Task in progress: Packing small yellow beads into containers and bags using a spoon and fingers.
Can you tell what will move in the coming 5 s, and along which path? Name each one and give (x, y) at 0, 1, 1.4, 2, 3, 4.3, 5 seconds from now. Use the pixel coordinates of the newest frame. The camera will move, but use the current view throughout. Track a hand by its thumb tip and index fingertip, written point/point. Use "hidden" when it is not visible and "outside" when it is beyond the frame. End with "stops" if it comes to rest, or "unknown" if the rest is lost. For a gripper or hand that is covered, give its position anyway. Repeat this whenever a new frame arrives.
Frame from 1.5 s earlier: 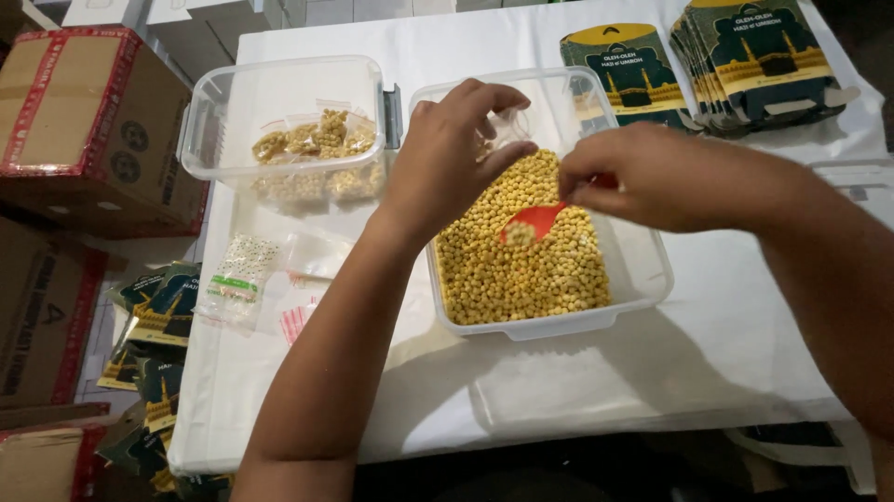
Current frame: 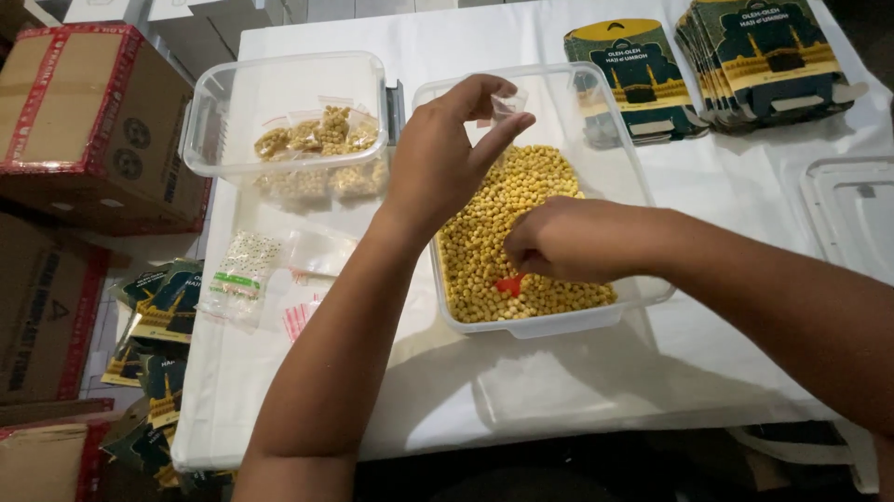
red plastic spoon: (514, 282) (604, 119) (603, 110) (567, 188) (620, 106) (515, 208) (515, 208)
small clear zip bag: (506, 112) (511, 150) (512, 150) (508, 134) (510, 139) (516, 143) (530, 153)
left hand: (529, 121)/(508, 97) (541, 175)/(527, 129) (543, 173)/(526, 124) (536, 153)/(521, 108) (543, 158)/(525, 112) (531, 120)/(510, 117) (525, 129)/(509, 131)
right hand: (530, 263)/(537, 273) (643, 100)/(638, 93) (633, 96)/(641, 86) (599, 175)/(597, 185) (659, 95)/(662, 93) (536, 114)/(542, 118) (534, 124)/(537, 128)

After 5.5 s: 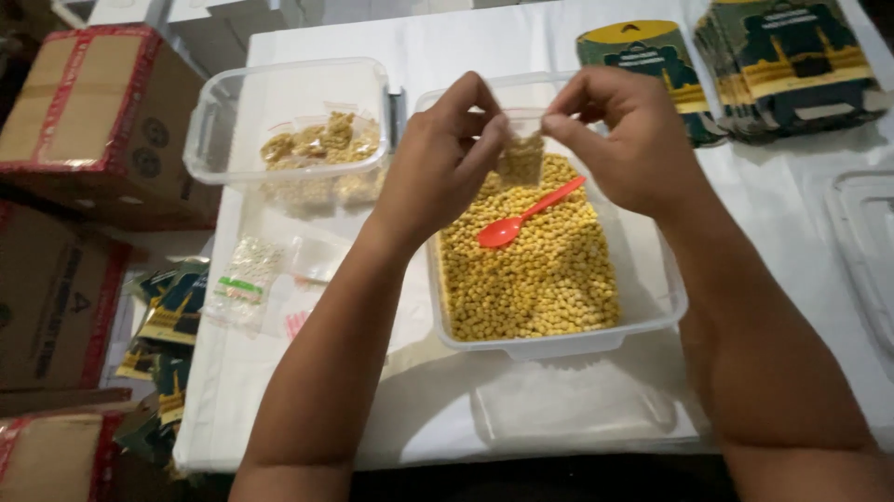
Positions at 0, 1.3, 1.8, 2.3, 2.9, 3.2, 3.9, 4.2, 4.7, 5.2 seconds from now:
small clear zip bag: (521, 151) (267, 142) stops
small clear zip bag: hidden hidden hidden hidden hidden (345, 329) (441, 188) (532, 132) (554, 119) (543, 111)
left hand: (511, 125)/(491, 130) (336, 309)/(339, 296) (327, 360)/(340, 342) (334, 350)/(329, 345) (311, 322)/(311, 326) (337, 348)/(325, 354) (423, 171)/(421, 164) (530, 114)/(537, 107) (566, 132)/(541, 131) (549, 128)/(537, 128)
right hand: (544, 118)/(553, 126) (530, 122)/(534, 116) (527, 127)/(531, 120) (523, 141)/(528, 136) (522, 153)/(525, 149) (519, 159)/(522, 153) (520, 188)/(509, 158) (548, 132)/(549, 139) (548, 112)/(562, 121) (546, 114)/(546, 112)

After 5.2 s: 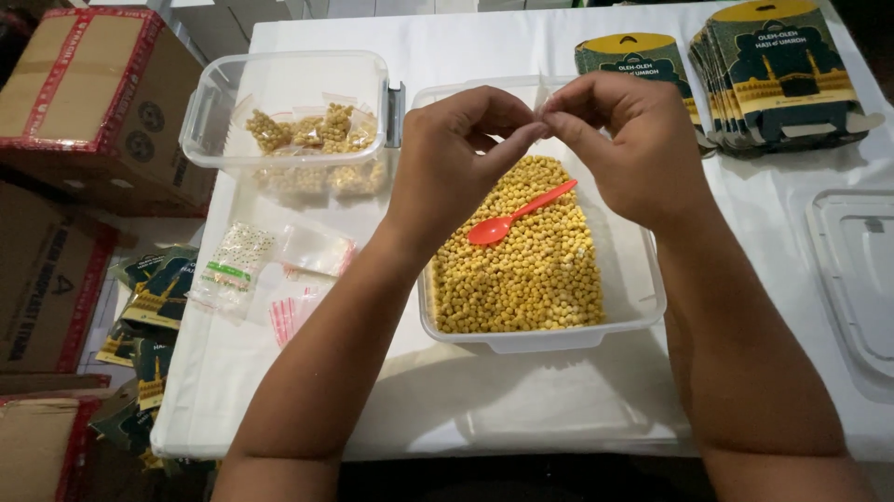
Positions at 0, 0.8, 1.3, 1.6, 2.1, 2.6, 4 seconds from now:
small clear zip bag: (539, 112) (533, 129) (552, 123) (549, 134) (552, 139) (556, 142) (513, 121)
left hand: (544, 128)/(533, 127) (535, 147)/(514, 163) (542, 167)/(553, 92) (551, 158)/(554, 104) (556, 160)/(564, 114) (556, 157)/(561, 120) (521, 125)/(521, 95)
right hand: (543, 115)/(542, 114) (537, 144)/(545, 151) (549, 135)/(567, 116) (542, 135)/(557, 116) (541, 128)/(560, 128) (540, 128)/(569, 127) (511, 221)/(516, 226)

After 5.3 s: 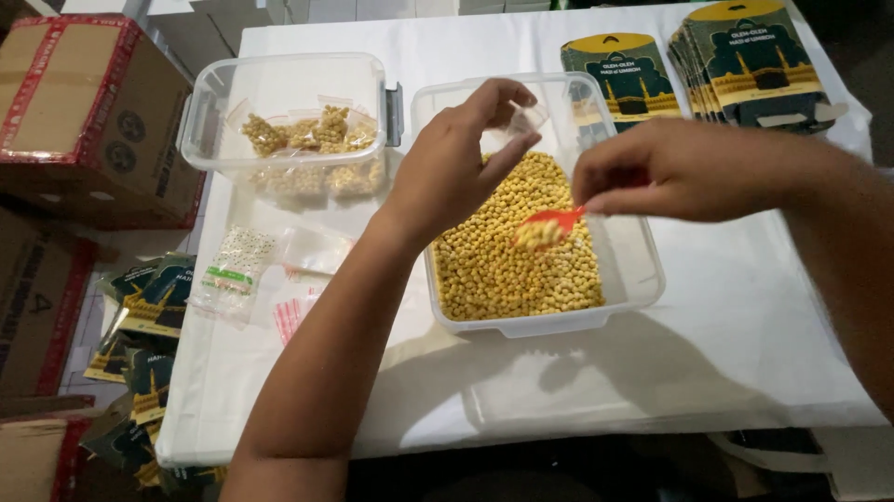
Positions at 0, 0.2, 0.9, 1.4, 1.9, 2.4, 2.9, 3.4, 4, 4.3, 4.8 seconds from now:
red plastic spoon: (570, 218) (620, 147) (617, 130) (603, 138) (592, 150) (581, 145) (528, 259) (571, 207) (622, 128) (626, 125) (594, 182)
small clear zip bag: (520, 123) (524, 144) (524, 158) (523, 166) (522, 168) (514, 165) (501, 97) (508, 138) (525, 160) (523, 159) (523, 126)
left hand: (537, 141)/(526, 109) (545, 164)/(536, 129) (552, 171)/(543, 138) (549, 190)/(552, 140) (557, 184)/(557, 150) (560, 180)/(553, 138) (514, 109)/(504, 89) (547, 149)/(530, 120) (556, 177)/(536, 136) (555, 177)/(535, 138) (539, 145)/(525, 108)
right hand: (592, 213)/(588, 224) (653, 147)/(644, 144) (651, 118)/(647, 119) (632, 128)/(634, 133) (622, 137)/(646, 152) (631, 129)/(651, 151) (555, 246)/(545, 252) (595, 196)/(586, 200) (656, 115)/(650, 113) (657, 106)/(660, 110) (615, 161)/(623, 187)

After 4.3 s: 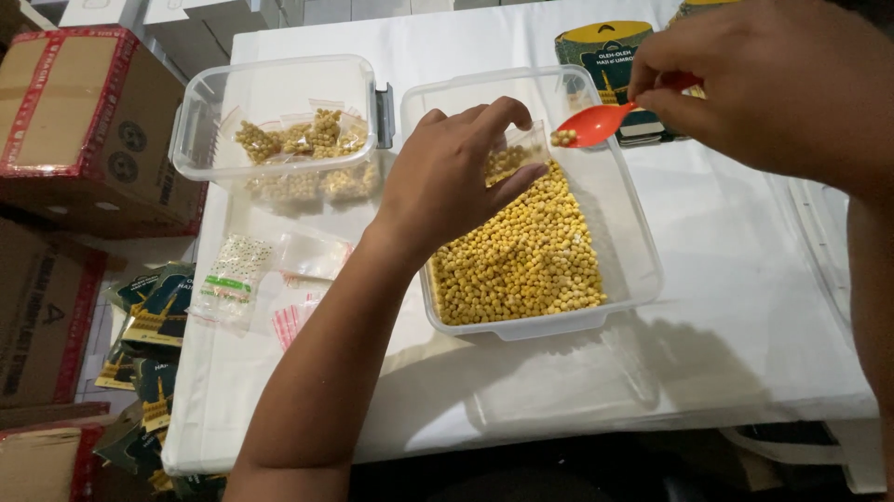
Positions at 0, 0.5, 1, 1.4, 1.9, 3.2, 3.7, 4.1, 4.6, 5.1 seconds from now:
red plastic spoon: (616, 114) (585, 174) (516, 264) (596, 169) (608, 113) (584, 179) (497, 275) (579, 188) (596, 103) (559, 211)
small clear zip bag: (514, 153) (511, 119) (498, 101) (500, 138) (510, 154) (507, 131) (494, 111) (491, 133) (509, 147) (506, 117)
left hand: (547, 171)/(525, 131) (528, 138)/(513, 101) (507, 111)/(503, 91) (535, 147)/(518, 114) (545, 165)/(520, 133) (527, 139)/(507, 116) (506, 114)/(490, 99) (524, 136)/(500, 113) (538, 161)/(513, 127) (521, 132)/(506, 111)
right hand: (650, 93)/(654, 97) (608, 151)/(617, 178) (533, 252)/(540, 264) (624, 160)/(618, 160) (642, 97)/(648, 94) (610, 163)/(616, 168) (516, 264)/(522, 270) (611, 179)/(606, 178) (630, 85)/(655, 99) (585, 195)/(585, 210)

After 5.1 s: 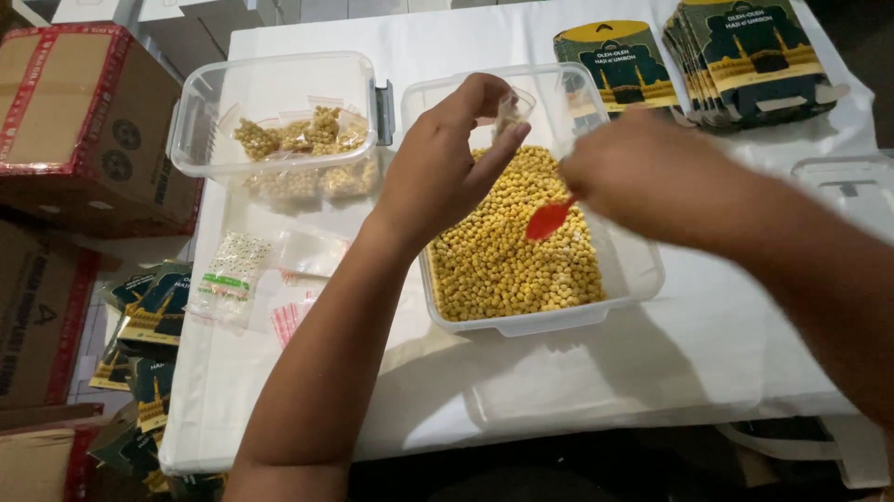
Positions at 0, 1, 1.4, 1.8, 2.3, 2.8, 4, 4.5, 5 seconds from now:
red plastic spoon: (562, 209) (613, 106) (606, 109) (607, 103) (559, 201) (511, 211) stops
small clear zip bag: (510, 114) (513, 142) (512, 146) (513, 148) (511, 132) (519, 127) (527, 145) (516, 130) hidden
left hand: (525, 129)/(509, 109) (539, 155)/(519, 122) (541, 153)/(519, 123) (541, 152)/(519, 123) (539, 137)/(503, 121) (529, 118)/(507, 104) (517, 117)/(502, 129) (508, 119)/(491, 116) (310, 69)/(275, 51)
right hand: (587, 194)/(587, 208) (645, 92)/(650, 90) (633, 92)/(648, 96) (629, 94)/(642, 97) (580, 185)/(573, 183) (545, 100)/(548, 106) (540, 116)/(547, 118) (537, 99)/(547, 101) (515, 127)/(520, 102)

